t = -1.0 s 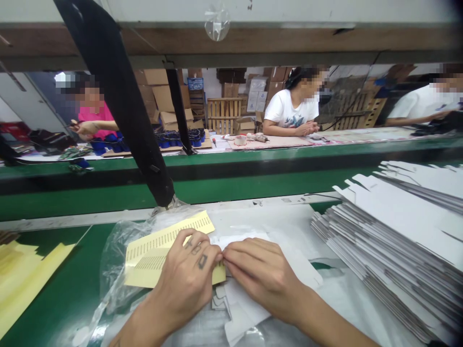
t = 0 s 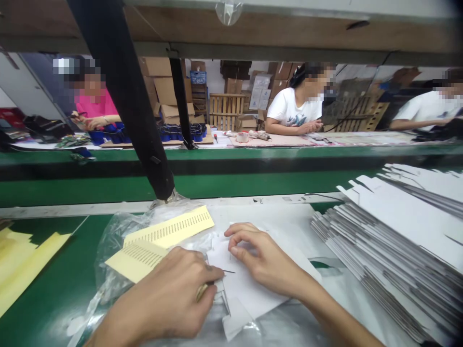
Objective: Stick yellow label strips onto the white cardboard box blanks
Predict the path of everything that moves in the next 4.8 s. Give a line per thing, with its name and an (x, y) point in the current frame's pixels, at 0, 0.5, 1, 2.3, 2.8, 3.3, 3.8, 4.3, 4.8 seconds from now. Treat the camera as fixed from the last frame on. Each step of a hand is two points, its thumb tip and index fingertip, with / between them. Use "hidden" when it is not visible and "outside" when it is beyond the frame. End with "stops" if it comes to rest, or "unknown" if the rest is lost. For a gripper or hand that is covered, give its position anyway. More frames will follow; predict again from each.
yellow label sheet: (159, 273) (156, 274) (154, 274) hidden hidden (168, 242) (158, 262) (159, 266) (150, 265)
white cardboard box blank: (257, 284) (257, 284) (257, 284) (451, 207) outside outside stops
right hand: (234, 247)/(233, 255) (229, 253)/(226, 261) (227, 252)/(220, 252) (411, 164)/(401, 153) (359, 205)/(368, 197) (219, 245)/(211, 234) (227, 251)/(219, 244) (237, 250)/(227, 255) (232, 252)/(228, 258)

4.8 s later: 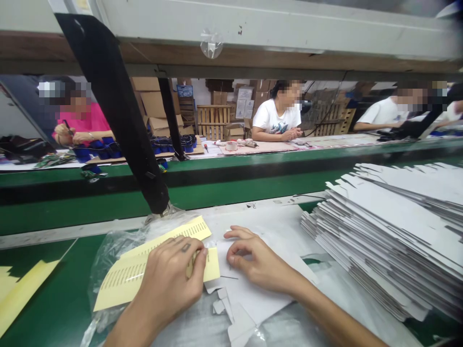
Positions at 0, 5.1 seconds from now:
yellow label sheet: (152, 280) (180, 261)
right hand: (230, 258)/(227, 265) (232, 263)/(222, 246)

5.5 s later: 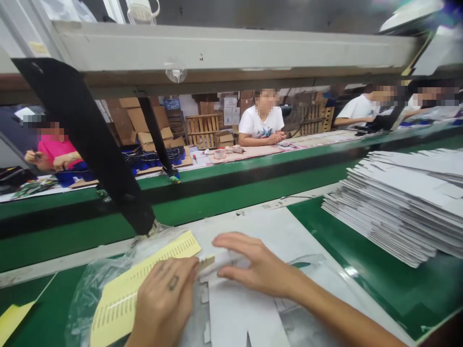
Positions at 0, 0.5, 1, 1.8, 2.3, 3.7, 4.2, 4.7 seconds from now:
yellow label sheet: (141, 305) (135, 301) (141, 302) (165, 313) (155, 322) hidden hidden (174, 318)
white cardboard box blank: (242, 304) (241, 305) (257, 286) (244, 281) stops
left hand: (190, 267)/(198, 264) (181, 258)/(187, 255) (190, 264)/(197, 262) (209, 281)/(215, 283) (207, 286)/(214, 292) unknown
right hand: (222, 273)/(213, 246) (248, 298)/(230, 248) (268, 246)/(281, 250) (235, 257)/(232, 261) (225, 282)/(219, 292) unknown

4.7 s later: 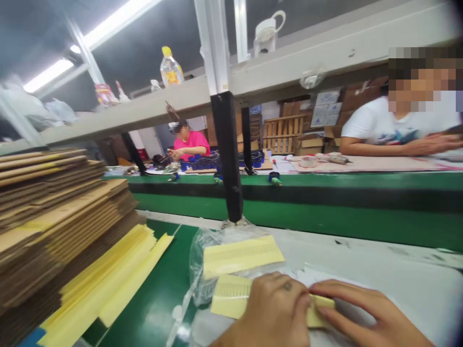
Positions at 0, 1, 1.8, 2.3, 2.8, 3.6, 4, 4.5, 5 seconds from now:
yellow label sheet: (264, 304) (242, 290) (249, 293) (250, 282) (253, 294) (251, 299) (248, 299) (253, 307) (259, 315)
white cardboard box blank: (340, 299) (372, 336) outside outside stops
left hand: (303, 300)/(307, 304) (284, 275)/(292, 287) (300, 287)/(308, 299) (295, 279)/(298, 284) (297, 284)/(303, 295) (297, 289)/(304, 304) (292, 288)/(300, 303) (308, 316)/(318, 331) (303, 327)/(311, 333)
right hand: (313, 307)/(306, 300) (337, 311)/(328, 269) outside (313, 288)/(304, 281) (324, 295)/(311, 297) (324, 299)/(311, 300) (326, 303)/(320, 309) (324, 266)/(319, 262) (325, 271)/(319, 267)

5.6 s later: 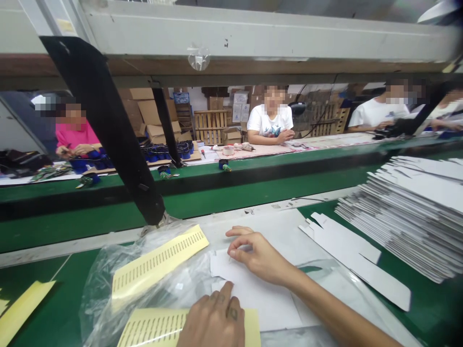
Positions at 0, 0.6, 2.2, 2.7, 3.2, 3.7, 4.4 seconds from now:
yellow label sheet: (184, 330) (186, 333) (189, 307) (179, 309) (178, 316) (185, 324) (185, 323)
white cardboard box blank: (257, 289) (257, 289) (358, 247) (353, 251) stops
left hand: (225, 307)/(233, 308) (228, 310)/(234, 306) (232, 293)/(240, 289) (220, 280)/(230, 287) (220, 286)/(230, 301) (224, 312)/(236, 304) (225, 310)/(235, 306)
right hand: (231, 252)/(229, 258) (230, 262)/(225, 267) (290, 207)/(286, 201) (232, 278)/(228, 284) (244, 255)/(244, 263) (229, 250)/(227, 256) (226, 257)/(227, 258)

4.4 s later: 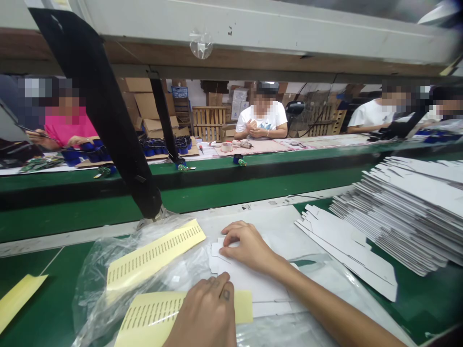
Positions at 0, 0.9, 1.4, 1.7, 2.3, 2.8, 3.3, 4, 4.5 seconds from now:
yellow label sheet: (181, 314) (185, 302) (183, 302) (170, 291) (170, 297) (168, 299) (168, 299) (169, 298) (178, 302)
white cardboard box blank: (253, 273) (264, 263) (355, 248) stops
left hand: (221, 302)/(231, 298) (225, 289)/(239, 280) (225, 289)/(237, 291) (213, 263)/(221, 260) (215, 262)/(222, 262) (213, 266)/(222, 265) (215, 267)/(223, 269) (214, 266)/(222, 269) (217, 274)/(227, 279)
right hand: (223, 251)/(224, 252) (236, 237)/(236, 228) (320, 202)/(317, 195) (224, 269)/(212, 257) (227, 262)/(216, 263) (228, 262)/(221, 267) (228, 264)/(222, 268) (229, 262)/(222, 268) (242, 236)/(241, 241)

